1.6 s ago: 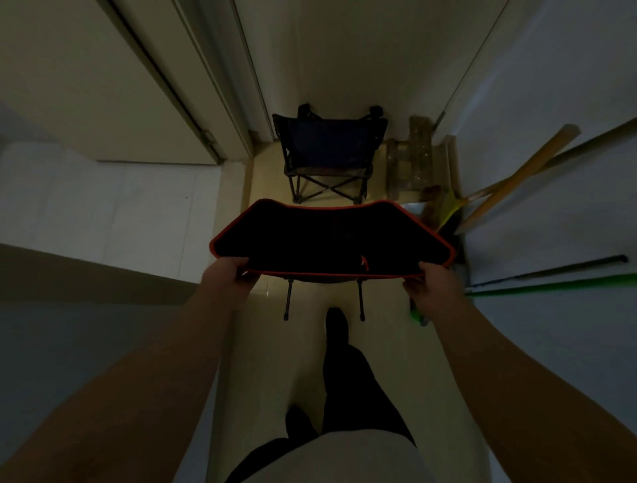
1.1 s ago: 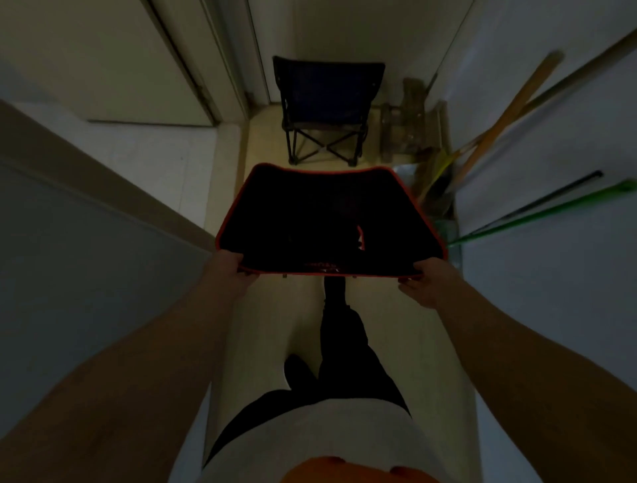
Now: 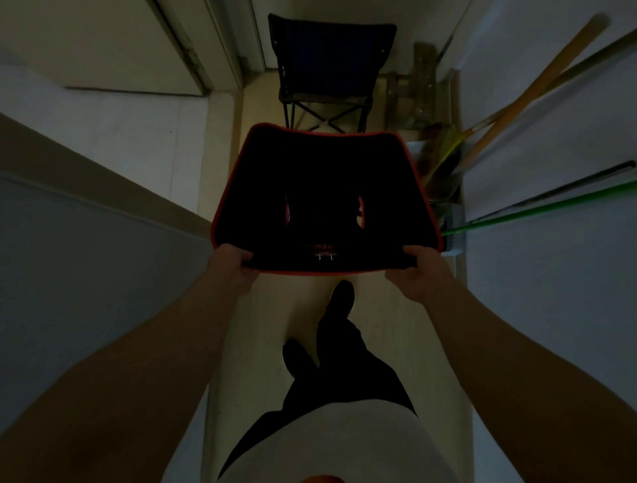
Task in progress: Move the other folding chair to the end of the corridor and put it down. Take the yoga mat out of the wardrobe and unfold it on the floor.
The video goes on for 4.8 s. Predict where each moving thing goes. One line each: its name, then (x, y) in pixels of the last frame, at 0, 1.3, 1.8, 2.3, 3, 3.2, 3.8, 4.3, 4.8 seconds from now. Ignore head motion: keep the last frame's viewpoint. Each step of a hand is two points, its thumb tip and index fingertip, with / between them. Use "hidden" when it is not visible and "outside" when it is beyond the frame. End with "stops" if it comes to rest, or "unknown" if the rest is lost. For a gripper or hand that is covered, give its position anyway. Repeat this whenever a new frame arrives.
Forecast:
black folding chair with red trim: (326, 202) (328, 149) (320, 186) (320, 186) (320, 186) (320, 186) hidden hidden hidden
left hand: (251, 265)/(254, 247) (262, 192)/(253, 193) (179, 180)/(223, 194) outside/(44, 267) unknown
right hand: (401, 254)/(397, 251) (405, 194)/(411, 209) (451, 177)/(416, 186) (523, 215)/(426, 188) unknown

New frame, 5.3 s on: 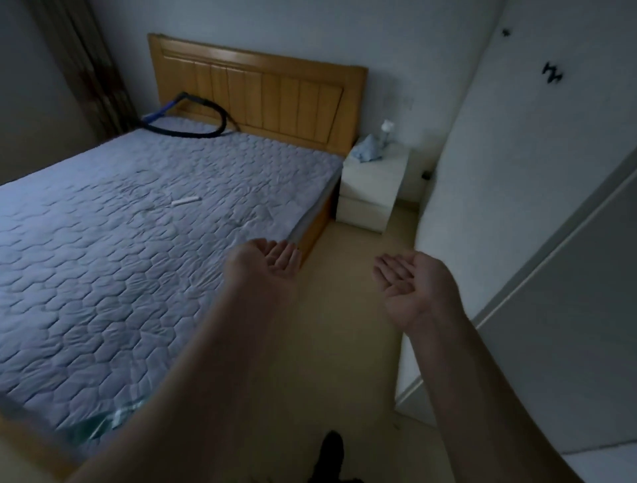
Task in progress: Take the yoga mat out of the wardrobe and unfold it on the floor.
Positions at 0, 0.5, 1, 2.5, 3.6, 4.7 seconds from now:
white wardrobe door with black knob: (478, 164) (478, 164) (478, 164) (478, 164) (538, 68) (466, 41)
left hand: (269, 249)/(282, 244) (302, 121)/(308, 125) (346, 91)/(354, 95) (495, 58)/(508, 58) (467, 63)/(477, 48) (403, 41)/(408, 38)
right hand: (401, 257)/(387, 256) (383, 131)/(376, 137) (397, 105)/(396, 108) (489, 65)/(509, 61) (470, 52)/(478, 59) (404, 21)/(417, 25)

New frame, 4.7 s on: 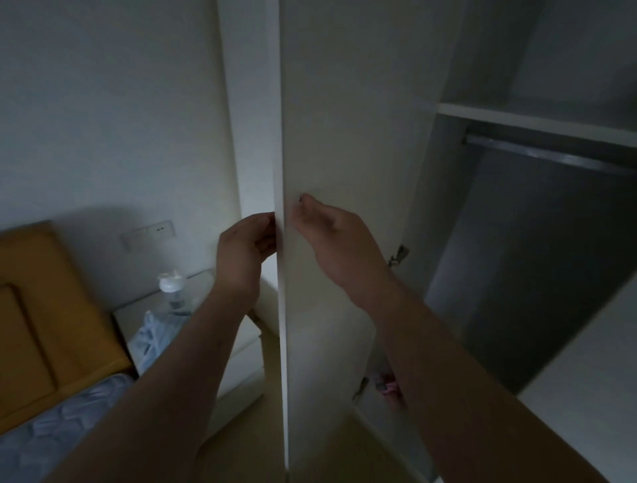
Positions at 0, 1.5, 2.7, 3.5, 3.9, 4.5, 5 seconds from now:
white wardrobe door with black knob: (343, 169) (382, 151) stops
white wardrobe door with black knob: (592, 398) outside outside outside stops
left hand: (266, 223)/(285, 217) outside unknown
right hand: (294, 202)/(302, 188) outside unknown

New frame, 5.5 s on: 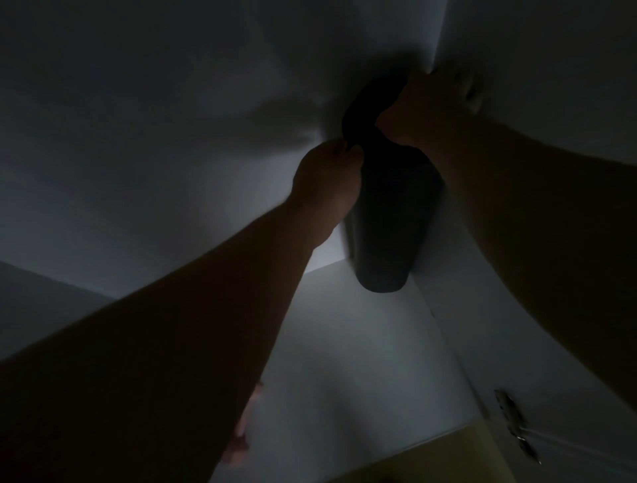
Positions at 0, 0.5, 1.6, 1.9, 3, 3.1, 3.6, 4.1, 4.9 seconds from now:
dark gray yoga mat: (388, 189) (387, 249) hidden hidden hidden hidden hidden hidden hidden
right hand: (377, 113)/(412, 82) (399, 209)/(409, 175) unknown

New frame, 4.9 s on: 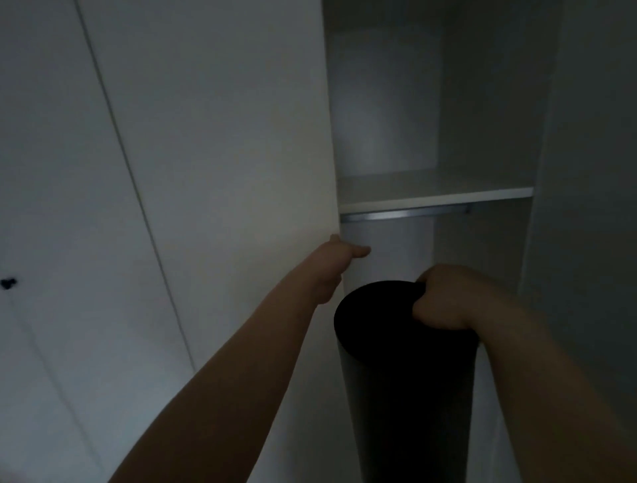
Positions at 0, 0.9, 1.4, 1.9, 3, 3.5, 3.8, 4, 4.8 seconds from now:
white wardrobe door with black knob: (234, 209) (324, 256) (324, 256) (324, 256) (324, 256) (324, 256) (324, 256) hidden hidden
white wardrobe door with black knob: (587, 219) (587, 219) outside (617, 209) (443, 204) (431, 212) (418, 237) (418, 237) hidden
dark gray yoga mat: (408, 388) outside outside outside (394, 400) (458, 424) (572, 449) outside outside
left hand: (368, 250)/(353, 241) (620, 301)/outside outside outside (370, 260)/(385, 249) (415, 267)/(429, 254) (623, 330)/(623, 328) outside outside
right hand: (415, 311)/(416, 304) (581, 415)/(577, 411) outside outside (426, 325)/(414, 312) (501, 341)/(487, 333) (632, 373)/(616, 362) outside outside

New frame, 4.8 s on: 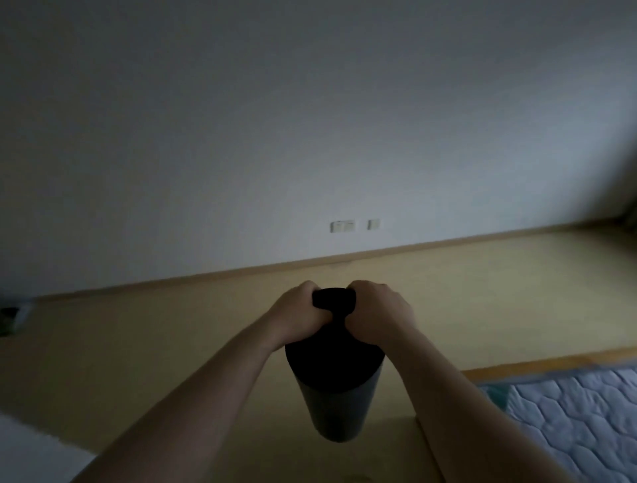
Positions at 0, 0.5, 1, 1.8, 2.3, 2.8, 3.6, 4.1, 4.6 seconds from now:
dark gray yoga mat: (336, 370) (387, 257) (450, 194) (586, 170) outside outside outside outside (625, 250)
left hand: (331, 311)/(322, 306) (395, 223)/(390, 224) (462, 174)/(464, 171) (598, 155)/(602, 156) outside outside outside outside outside/(633, 261)
right hand: (351, 311)/(349, 305) (407, 228)/(405, 227) (474, 177)/(473, 178) (612, 157)/(612, 158) outside outside outside outside outside

